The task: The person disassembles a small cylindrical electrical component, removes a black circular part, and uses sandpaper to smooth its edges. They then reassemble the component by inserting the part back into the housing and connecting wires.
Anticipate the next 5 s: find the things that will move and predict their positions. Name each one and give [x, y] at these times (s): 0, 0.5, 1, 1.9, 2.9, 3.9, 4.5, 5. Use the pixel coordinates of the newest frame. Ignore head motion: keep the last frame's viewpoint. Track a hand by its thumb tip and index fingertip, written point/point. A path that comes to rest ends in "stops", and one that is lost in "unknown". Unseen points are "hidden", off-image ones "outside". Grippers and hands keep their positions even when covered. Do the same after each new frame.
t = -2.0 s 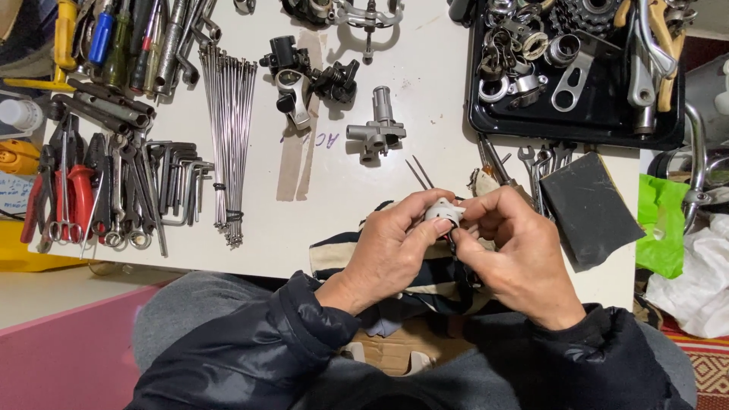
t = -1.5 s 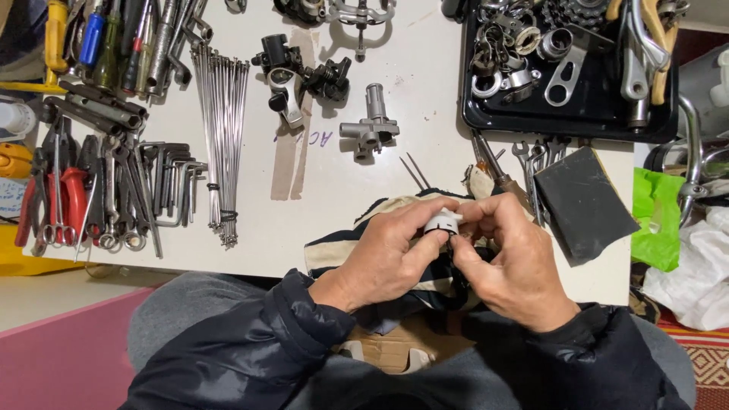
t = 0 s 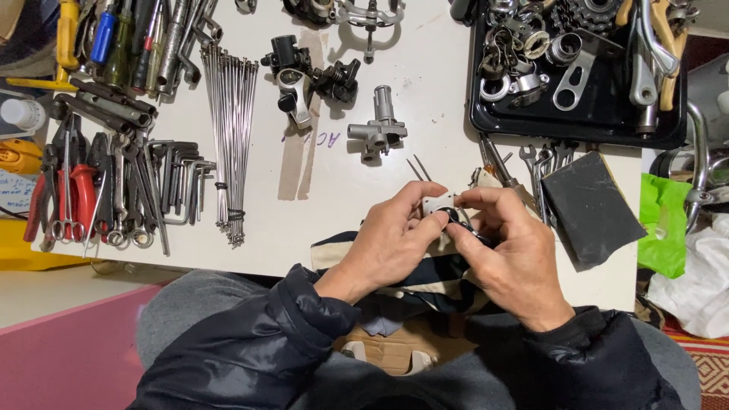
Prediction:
white cylindrical electrical component with black wires: [441, 208] [433, 191] [441, 196] [449, 203] [439, 203] [453, 202] stops
left hand: [442, 214]/[447, 197] [433, 200]/[431, 179] [441, 208]/[440, 180] [446, 215]/[446, 192] [446, 214]/[436, 194] [449, 218]/[452, 183] stops
right hand: [452, 226]/[461, 199] [474, 211]/[460, 203] [465, 219]/[460, 197] [468, 222]/[472, 190] [455, 221]/[461, 192] [470, 216]/[471, 211] [469, 216]/[470, 213] [465, 218]/[465, 216]

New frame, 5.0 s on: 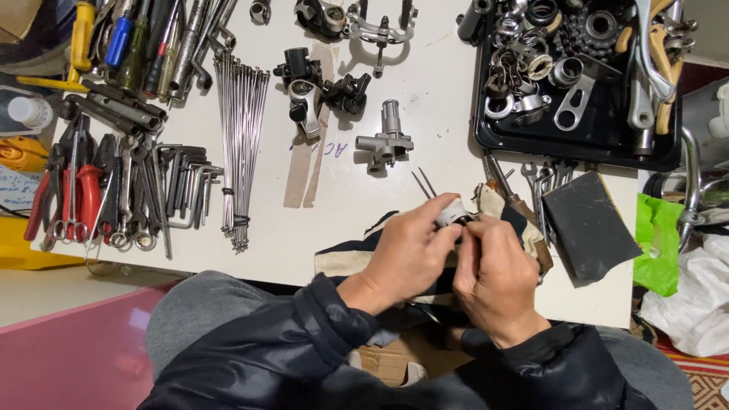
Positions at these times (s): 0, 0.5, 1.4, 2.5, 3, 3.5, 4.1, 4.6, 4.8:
white cylindrical electrical component with black wires: [452, 213] [416, 205] [401, 195] [415, 177] [419, 162] [418, 167] [403, 171] [380, 163] [396, 171]
small screwdriver with amber handle: [490, 178] [490, 178] [487, 172] [490, 166] [488, 176] [513, 162] [480, 178] [473, 179] [458, 167]
left hand: [454, 227]/[456, 195] [416, 204]/[421, 186] [395, 189]/[404, 176] [407, 172]/[415, 153] [414, 166]/[416, 139] [409, 159]/[420, 142] [394, 160]/[401, 155] [369, 152]/[374, 146] [385, 159]/[390, 153]
right hand: [468, 230]/[468, 228] [468, 233]/[471, 203] [491, 189]/[494, 186] [488, 179]/[497, 175] [514, 198]/[508, 179] [534, 183]/[530, 165] [489, 206]/[492, 193] [475, 206]/[483, 189] [447, 199]/[459, 195]

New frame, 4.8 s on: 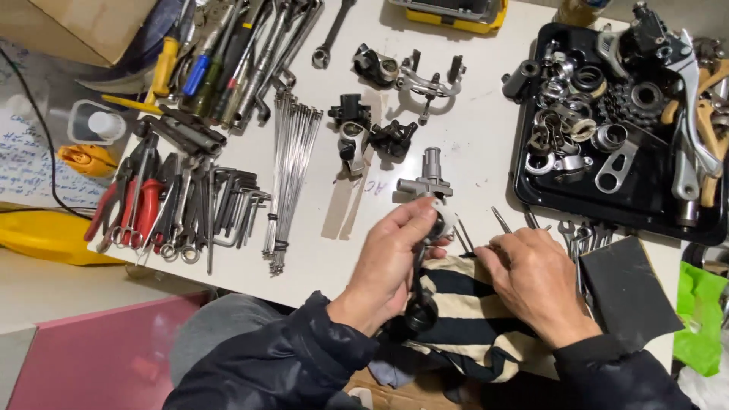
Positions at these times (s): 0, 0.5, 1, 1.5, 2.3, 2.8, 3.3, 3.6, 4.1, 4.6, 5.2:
white cylindrical electrical component with black wires: [439, 221] [442, 224] [437, 223] [450, 221] [454, 218] [457, 222] [460, 221] [465, 224] [466, 223] [462, 222] [460, 221]
metal tweezers: [464, 238] [473, 241] [506, 247] [486, 243] [486, 244] [485, 250] [498, 239] [498, 239] [499, 238] [491, 241] [486, 243]
left hand: [430, 209]/[434, 203] [430, 212]/[445, 202] [436, 213]/[444, 191] [450, 216]/[449, 191] [459, 223]/[453, 192] [450, 214]/[452, 190] [460, 224]/[448, 195] [467, 230]/[454, 200] [477, 238]/[463, 205] [469, 237]/[454, 211] [469, 237]/[454, 209]
right hand: [482, 251]/[494, 248] [472, 246]/[486, 251] [513, 243]/[508, 226] [496, 257]/[491, 246] [494, 258]/[489, 252] [488, 269]/[485, 262] [501, 257]/[506, 247] [504, 252]/[506, 243] [506, 252]/[507, 248] [496, 257]/[500, 250] [489, 262]/[492, 252]

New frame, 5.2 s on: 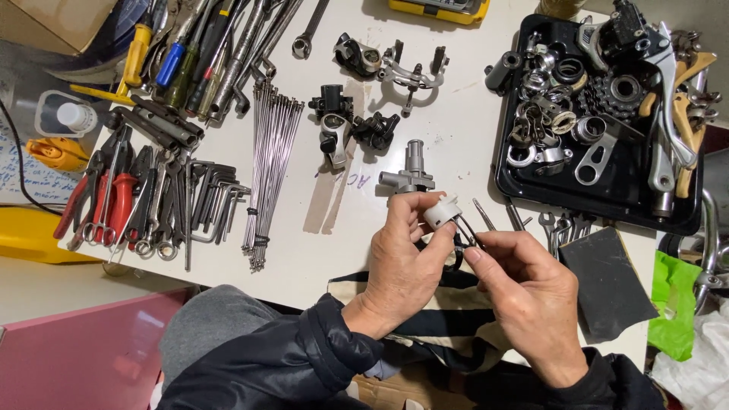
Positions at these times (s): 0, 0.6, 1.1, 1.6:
metal tweezers: [468, 233] [471, 233] [479, 232] [474, 249]
right hand: [472, 253]/[475, 243] [474, 253]/[477, 243] [483, 253]/[488, 240] [484, 264]/[484, 253]

